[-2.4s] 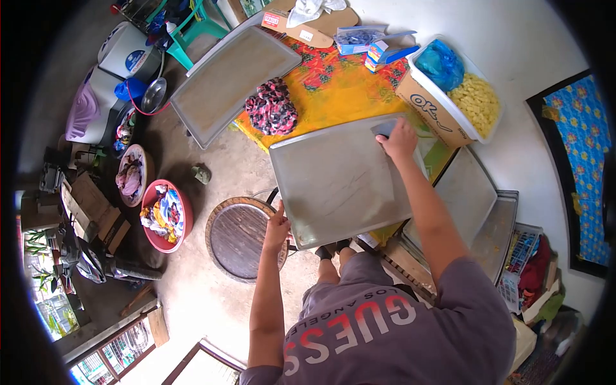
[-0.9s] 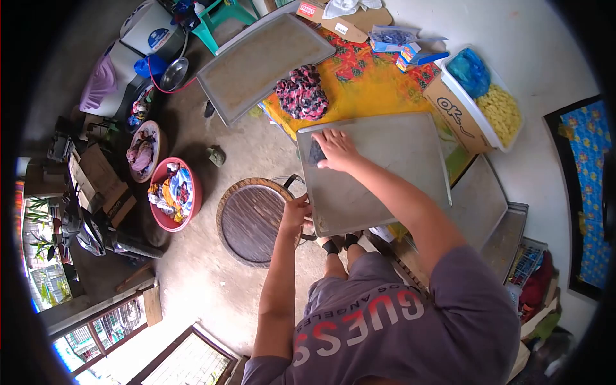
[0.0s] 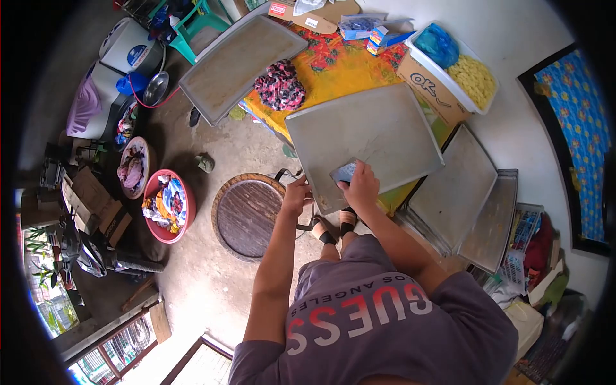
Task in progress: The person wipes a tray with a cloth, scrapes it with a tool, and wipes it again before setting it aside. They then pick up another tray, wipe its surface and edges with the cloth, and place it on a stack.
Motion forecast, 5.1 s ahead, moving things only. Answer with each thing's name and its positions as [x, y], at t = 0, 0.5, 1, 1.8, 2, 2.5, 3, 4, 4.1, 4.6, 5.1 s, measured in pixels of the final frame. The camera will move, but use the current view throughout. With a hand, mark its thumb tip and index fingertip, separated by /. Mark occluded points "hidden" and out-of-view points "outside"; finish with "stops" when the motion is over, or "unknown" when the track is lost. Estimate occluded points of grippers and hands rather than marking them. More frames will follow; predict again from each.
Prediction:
flat dark scraper: [346, 174] [323, 184] [306, 200] [350, 144] [362, 129] [319, 163] [309, 145] [322, 189] [314, 195] [347, 176] [444, 141]
left hand: [311, 184]/[314, 176] [293, 168]/[302, 170] [265, 172]/[284, 171] [313, 184]/[312, 173] [311, 183]/[311, 173] [309, 184]/[309, 172] [285, 176]/[302, 180] [289, 176]/[303, 178] [279, 175]/[292, 176] [290, 181]/[296, 180] [316, 194]/[313, 182]
right hand: [341, 183]/[358, 162] [318, 193]/[333, 174] [316, 203]/[316, 193] [355, 152]/[372, 132] [356, 139]/[372, 122] [318, 174]/[333, 150] [303, 156]/[323, 134] [317, 202]/[336, 177] [314, 203]/[328, 179] [350, 181]/[366, 166] [438, 139]/[457, 138]

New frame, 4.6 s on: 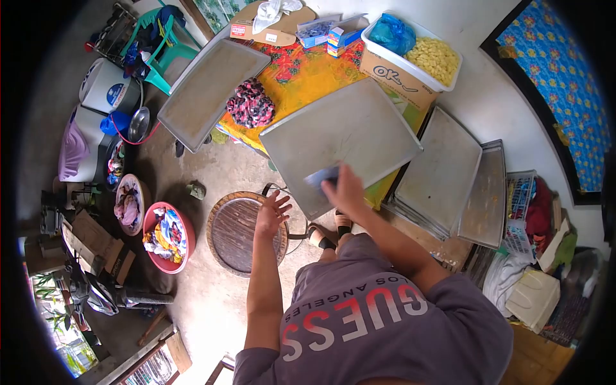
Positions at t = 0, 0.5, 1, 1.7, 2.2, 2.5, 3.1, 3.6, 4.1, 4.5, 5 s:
rectangular metal baking tray: [339, 143] [340, 144] [340, 141] [340, 144] [340, 143] [333, 154] [333, 155] [337, 152] [332, 153] [335, 152] [338, 154]
flat dark scraper: [323, 178] [418, 126] [372, 131] [338, 137] [323, 150] [392, 106] [295, 114] [353, 109] [379, 91] [352, 97] [269, 128]
left hand: [273, 193]/[279, 191] [300, 201]/[296, 190] [300, 202]/[296, 192] [301, 202]/[297, 192] [300, 203]/[297, 192] [291, 212]/[289, 201] stops
right hand: [327, 182]/[341, 166] [411, 125]/[430, 120] [369, 141]/[382, 123] [336, 147]/[349, 128] [322, 162]/[332, 139] [385, 109]/[408, 102] [296, 126]/[298, 101] [349, 117]/[366, 102] [373, 94]/[395, 87] [347, 105]/[364, 92] [275, 140]/[271, 117]

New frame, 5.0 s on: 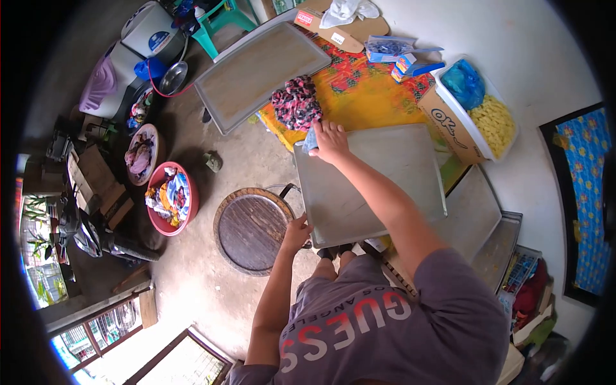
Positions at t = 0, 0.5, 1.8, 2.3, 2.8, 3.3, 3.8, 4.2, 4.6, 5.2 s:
flat dark scraper: [312, 140] [326, 139] [383, 206] [299, 213] [359, 156] [371, 104] stops
pink and black patterned cloth: [296, 103] [296, 103] [296, 103] [296, 103] [296, 103] [296, 103] [298, 111] [418, 152] [396, 153] [355, 161]
left hand: [312, 227]/[311, 215] [313, 226]/[309, 213] [310, 223]/[316, 221] [269, 215]/[282, 213] [293, 219]/[293, 215] [302, 196]/[305, 194] [310, 184]/[299, 170] [310, 185]/[303, 165] stops
right hand: [313, 152]/[317, 128] [327, 150]/[332, 125] [373, 213]/[402, 198] [307, 217]/[308, 205] [362, 161]/[368, 160] [371, 103]/[391, 93] [301, 107]/[300, 91] [426, 139]/[434, 129] [394, 131]/[400, 121] [347, 143]/[362, 127]

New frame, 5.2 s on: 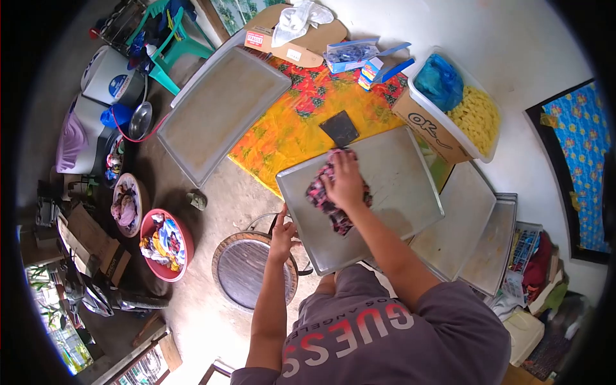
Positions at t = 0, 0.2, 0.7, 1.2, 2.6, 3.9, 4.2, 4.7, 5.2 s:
pink and black patterned cloth: [337, 191] [311, 202] [293, 217] [351, 180] [318, 246] [390, 196] [391, 190] [261, 240] [393, 170]
left hand: [296, 224]/[286, 206] [295, 225]/[288, 209] [258, 215]/[286, 208] [291, 226]/[293, 224] [283, 219]/[312, 219] [305, 257]/[295, 245] [317, 260]/[311, 242] [311, 263]/[314, 254] [314, 261]/[298, 239]
right hand: [325, 175]/[338, 154] [290, 193]/[295, 170] [269, 214]/[263, 210] [367, 155]/[366, 143] [305, 260]/[308, 234] [394, 187]/[406, 172] [381, 182]/[394, 167] [252, 240]/[249, 229] [407, 160]/[419, 149]

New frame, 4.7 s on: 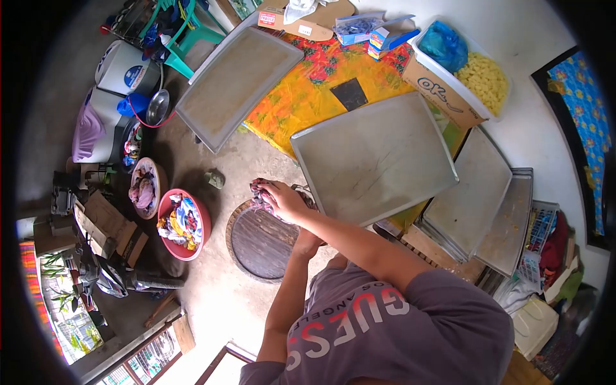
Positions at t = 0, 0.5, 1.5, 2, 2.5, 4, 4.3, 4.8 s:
rectangular metal baking tray: [373, 159] [371, 163] [373, 160] [367, 163] [374, 162] [390, 152] [369, 113] [370, 99]
pink and black patterned cloth: [274, 197] [405, 133] [289, 195] [399, 121] [374, 194] [505, 186] [426, 156] [399, 84]
left hand: [324, 223]/[327, 215] [328, 223]/[312, 200] [328, 220]/[317, 206] [328, 224]/[326, 215] [308, 212]/[326, 213] [346, 220]/[358, 201] [317, 118]/[317, 104] [323, 98]/[306, 103]
right hand: [265, 197]/[262, 186] [418, 122]/[429, 112] [279, 202]/[268, 193] [413, 116]/[412, 97] [375, 198]/[375, 180] [527, 194]/[529, 183] [425, 148]/[443, 130] [391, 67]/[427, 53]

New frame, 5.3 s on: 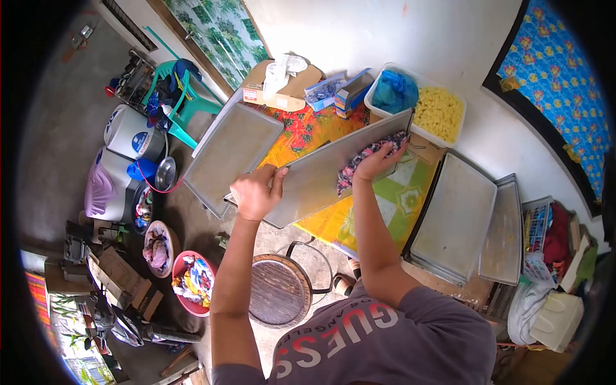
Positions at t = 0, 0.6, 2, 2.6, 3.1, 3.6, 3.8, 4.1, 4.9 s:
rectangular metal baking tray: [329, 172] [327, 172] [307, 176] [310, 177] [315, 179] [323, 177] [321, 181] [320, 189] [314, 192]
pink and black patterned cloth: [370, 160] [306, 215] [286, 230] [291, 221] [300, 235] [299, 172] [334, 166] [391, 153] [381, 199]
left hand: [285, 169]/[272, 178] [283, 168]/[271, 177] [271, 158]/[271, 158] [274, 162]/[272, 167] [275, 161]/[274, 164] [280, 168]/[267, 175] [277, 178]/[264, 185] [268, 193]/[256, 201] [264, 182]/[251, 191]
right hand: [391, 142]/[404, 139] [322, 204]/[332, 204] [279, 245]/[267, 239] [275, 232]/[267, 226] [285, 245]/[279, 242] [293, 178]/[280, 158] [346, 156]/[335, 130] [405, 135]/[415, 115] [386, 184]/[392, 171]

